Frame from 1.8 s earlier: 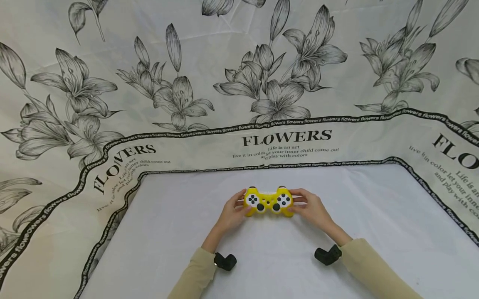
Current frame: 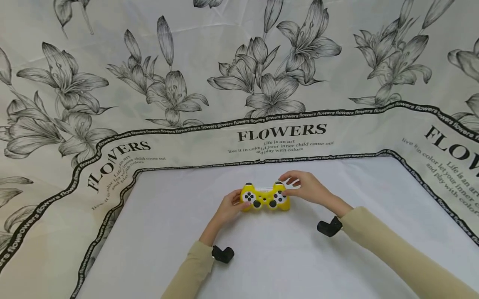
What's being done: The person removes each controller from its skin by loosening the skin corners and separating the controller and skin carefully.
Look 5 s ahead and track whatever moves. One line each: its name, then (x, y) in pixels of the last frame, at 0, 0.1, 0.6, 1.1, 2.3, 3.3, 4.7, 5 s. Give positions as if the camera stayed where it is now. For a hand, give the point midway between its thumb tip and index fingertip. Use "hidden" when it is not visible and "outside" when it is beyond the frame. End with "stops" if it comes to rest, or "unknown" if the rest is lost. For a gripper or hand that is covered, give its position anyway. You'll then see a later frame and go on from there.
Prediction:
right hand: (288, 186) (286, 186) (281, 185) (278, 186) (279, 189) (277, 192) (280, 192) (283, 193)

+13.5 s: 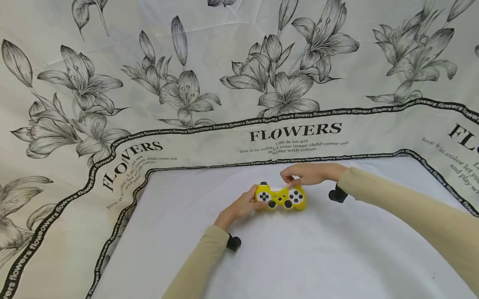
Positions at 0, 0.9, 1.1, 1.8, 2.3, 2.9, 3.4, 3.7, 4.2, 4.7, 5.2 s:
right hand: (296, 187) (302, 187) (302, 188) (308, 191) (312, 195) (310, 195) (313, 198) (313, 199) (313, 200) (314, 205) (315, 204)

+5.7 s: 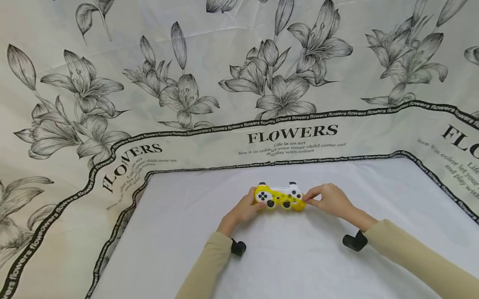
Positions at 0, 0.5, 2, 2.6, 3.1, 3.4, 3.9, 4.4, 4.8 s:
left hand: (272, 195) (272, 197) (271, 200) (263, 193) (271, 192) (281, 191) (282, 196) stops
right hand: (311, 202) (310, 198) (300, 189) stops

